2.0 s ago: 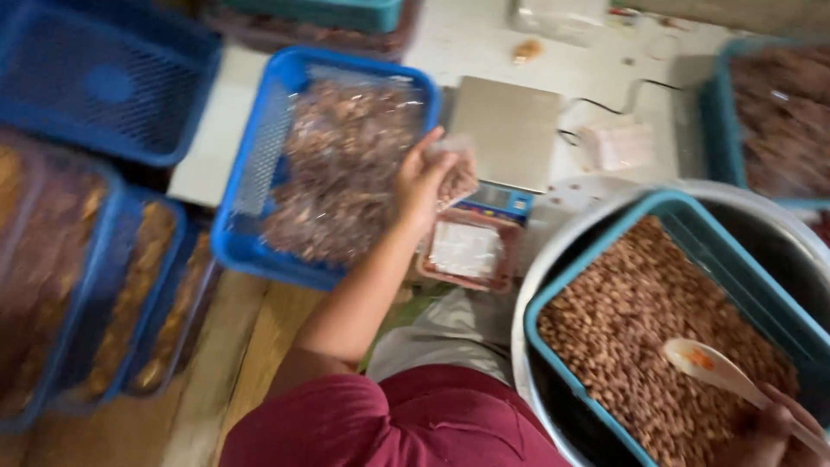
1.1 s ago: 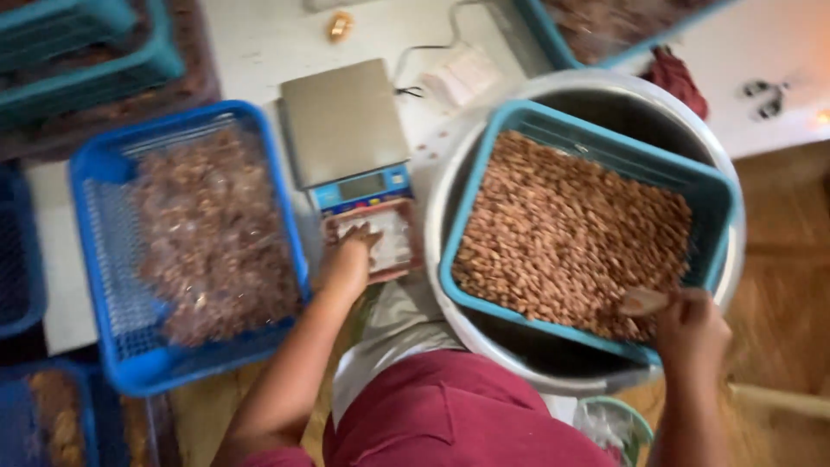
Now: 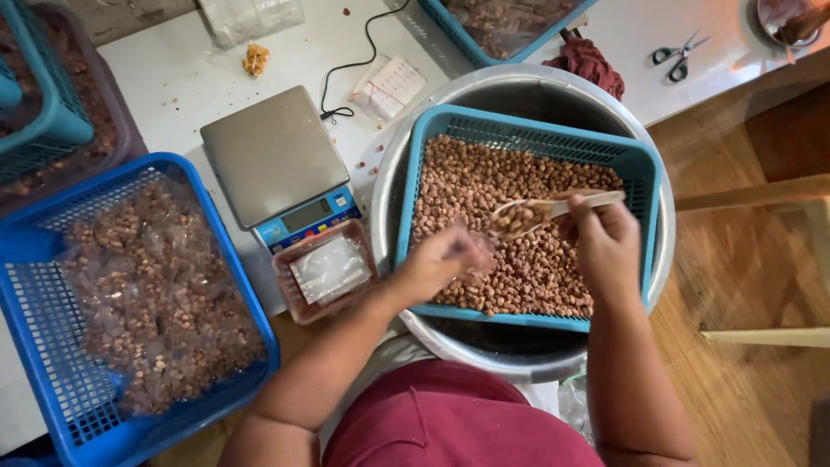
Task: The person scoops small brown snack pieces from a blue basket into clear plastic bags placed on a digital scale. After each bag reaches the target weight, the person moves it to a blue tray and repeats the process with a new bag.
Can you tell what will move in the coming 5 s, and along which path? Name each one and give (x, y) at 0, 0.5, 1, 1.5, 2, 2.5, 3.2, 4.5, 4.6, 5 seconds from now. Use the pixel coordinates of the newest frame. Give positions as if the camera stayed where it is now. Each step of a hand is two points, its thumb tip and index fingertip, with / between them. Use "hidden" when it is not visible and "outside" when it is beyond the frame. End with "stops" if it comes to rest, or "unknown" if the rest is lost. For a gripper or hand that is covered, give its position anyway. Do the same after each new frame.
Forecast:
white plastic spoon with orange flower print: (547, 210) (543, 206) (631, 193) (594, 219) (546, 227) (556, 190) (564, 179) (578, 237) (583, 240) (590, 244)
small clear snack bag: (469, 253) (492, 240) (365, 181) (266, 154) stops
small clear snack bag: hidden hidden hidden hidden (324, 249) (465, 244) (492, 225) (440, 239) (451, 246) (467, 245)
left hand: (479, 255)/(479, 253) (495, 265)/(499, 240) (373, 177)/(386, 177) (337, 279)/(333, 257) (321, 239)/(334, 240) (479, 259)/(477, 231) (505, 251)/(507, 212) (435, 233)/(444, 198) (450, 248)/(461, 213) (465, 241)/(478, 214)
right hand: (577, 199)/(562, 201) (568, 202)/(556, 201) (665, 183)/(654, 184) (611, 212)/(608, 215) (569, 214)/(560, 220) (584, 180)/(565, 179) (601, 165)/(580, 166) (607, 230)/(594, 230) (611, 233)/(599, 234) (620, 238)/(608, 237)

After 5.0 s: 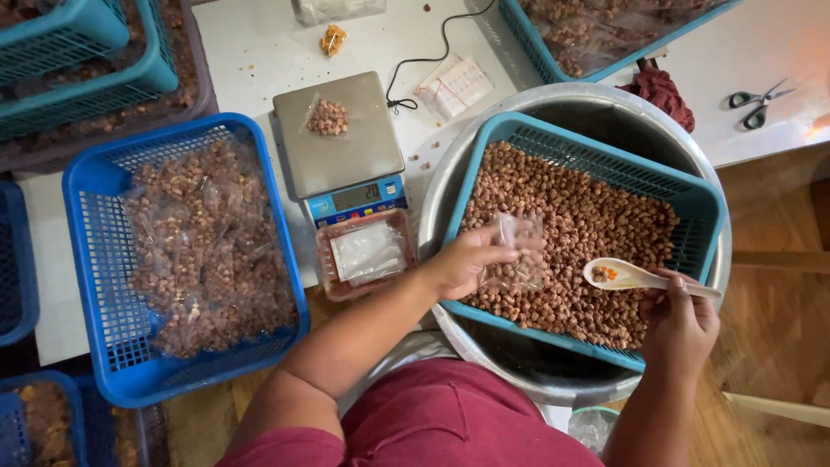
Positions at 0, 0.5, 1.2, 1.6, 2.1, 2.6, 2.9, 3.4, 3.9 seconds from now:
white plastic spoon with orange flower print: (641, 278) (639, 277) (629, 271) (634, 275) (645, 279) (644, 279) (625, 273) (617, 249) (621, 249)
small clear snack bag: (327, 117) (327, 117) (321, 109) (458, 187) (506, 259) (502, 254) (322, 114) (314, 115) (314, 115)
small clear snack bag: (516, 256) (516, 268) (395, 191) (322, 145) (322, 145) (322, 145) (345, 149) (384, 157) (525, 271)
left hand: (515, 251)/(532, 227) (513, 237)/(538, 244) (364, 145)/(341, 106) (447, 168)/(444, 170) (504, 243)/(517, 237) (496, 218)/(510, 232) (345, 109)/(346, 104) (363, 150)/(366, 145) (530, 300)/(545, 244)
right hand: (675, 278)/(661, 274) (673, 278)/(660, 274) (665, 271)/(652, 269) (670, 276)/(657, 273) (680, 281)/(667, 276) (678, 282)/(665, 276) (660, 273)/(648, 269) (651, 248)/(638, 246) (663, 245)/(648, 243)

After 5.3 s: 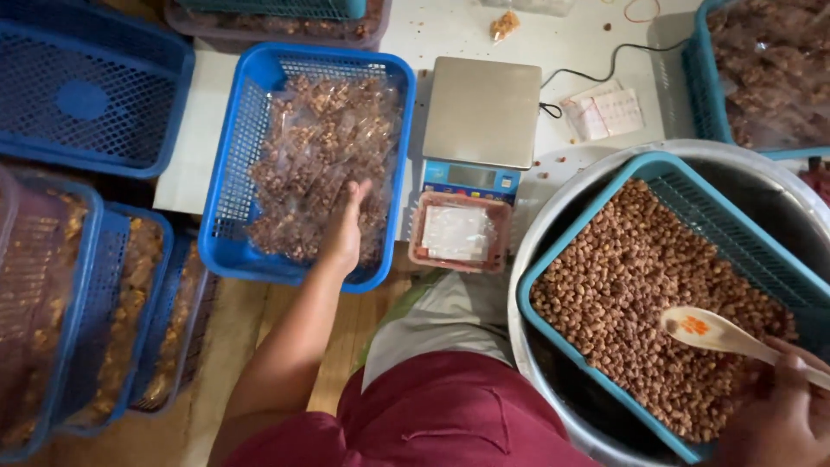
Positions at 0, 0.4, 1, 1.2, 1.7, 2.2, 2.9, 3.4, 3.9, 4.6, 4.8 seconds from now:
white plastic spoon with orange flower print: (729, 337) (690, 404) (695, 351) (725, 343) (811, 345) (728, 376) (724, 332) (724, 317) (799, 312) (711, 318) (686, 326)
small clear snack bag: hidden hidden (522, 238) (614, 302) (679, 310) (501, 149) (494, 139) stops
small clear snack bag: hidden hidden hidden hidden hidden hidden (452, 220) (600, 298) (625, 297) (682, 267) (667, 263)
left hand: (358, 187)/(374, 180) (455, 238)/(463, 230) (513, 212)/(517, 227) (612, 312)/(615, 294) (659, 330)/(680, 308) (501, 154)/(509, 132) (456, 219)/(466, 215) (621, 295)/(626, 301) (645, 311)/(648, 299) (690, 266)/(714, 275) (678, 257)/(691, 266)
right hand: (793, 359)/(780, 349) (733, 430)/(737, 422) (728, 354)/(710, 358) (768, 350)/(750, 342) (827, 379)/(813, 358) (727, 379)/(714, 379) (757, 333)/(740, 333) (762, 319)/(745, 310) outside/(823, 307) (734, 326)/(728, 324) (701, 325)/(689, 319)

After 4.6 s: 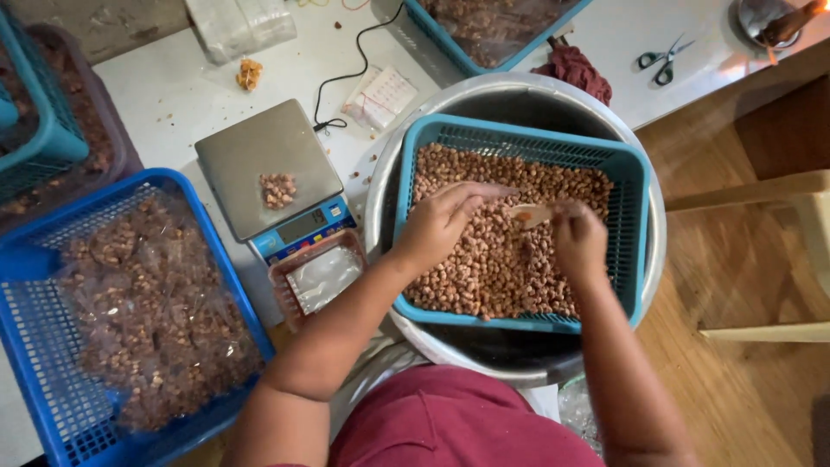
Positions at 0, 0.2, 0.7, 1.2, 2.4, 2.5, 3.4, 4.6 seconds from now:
white plastic spoon with orange flower print: (542, 214) (535, 230) (578, 186) (579, 197) (541, 197) (544, 193) (506, 214) (507, 215)
small clear snack bag: (276, 189) (276, 189) (276, 189) (276, 189) (169, 351) hidden hidden hidden
small clear snack bag: (485, 198) (476, 200) (483, 232) (465, 225) (265, 152) stops
small clear snack bag: hidden hidden hidden hidden hidden hidden (328, 266) (470, 237)
left hand: (480, 200)/(499, 196) (469, 197)/(484, 197) (491, 252)/(487, 236) (455, 219)/(472, 219) (178, 334)/(181, 312) (215, 309)/(187, 297) (316, 242)/(334, 244) (483, 262)/(477, 234)
right hand: (559, 210)/(555, 211) (542, 222)/(533, 222) (610, 176)/(592, 174) (612, 207)/(601, 201) (583, 198)/(568, 188) (583, 192)/(571, 184) (519, 205)/(516, 205) (527, 219)/(509, 217)

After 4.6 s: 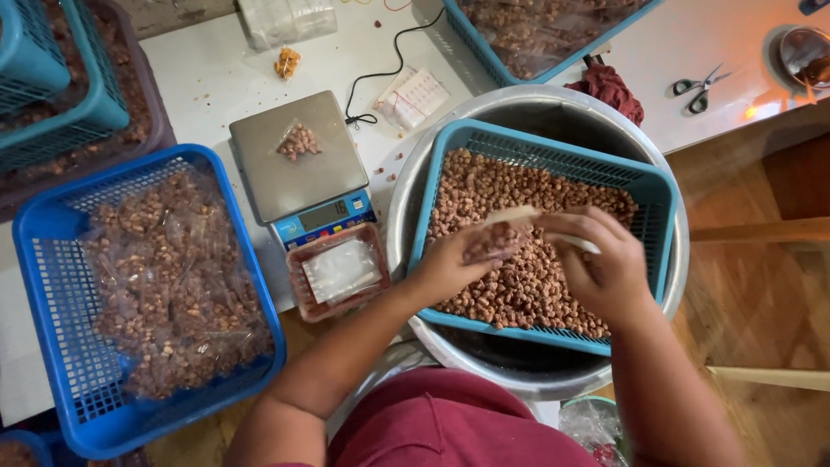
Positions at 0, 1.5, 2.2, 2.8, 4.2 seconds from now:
white plastic spoon with orange flower print: (534, 223) (540, 233) (583, 215) (548, 233) (568, 235)
small clear snack bag: (298, 141) (433, 217) (492, 255) (450, 219) (254, 143)
small clear snack bag: (492, 243) (292, 164) (292, 164) (292, 164) (312, 210)
left hand: (501, 270)/(498, 241) (429, 217)/(434, 203) (493, 280)/(498, 237) (441, 216)/(451, 218) (281, 202)/(281, 198)
right hand: (553, 230)/(536, 226) (560, 226)/(551, 225) (615, 213)/(597, 210) (571, 229)/(566, 226) (592, 227)/(589, 230)

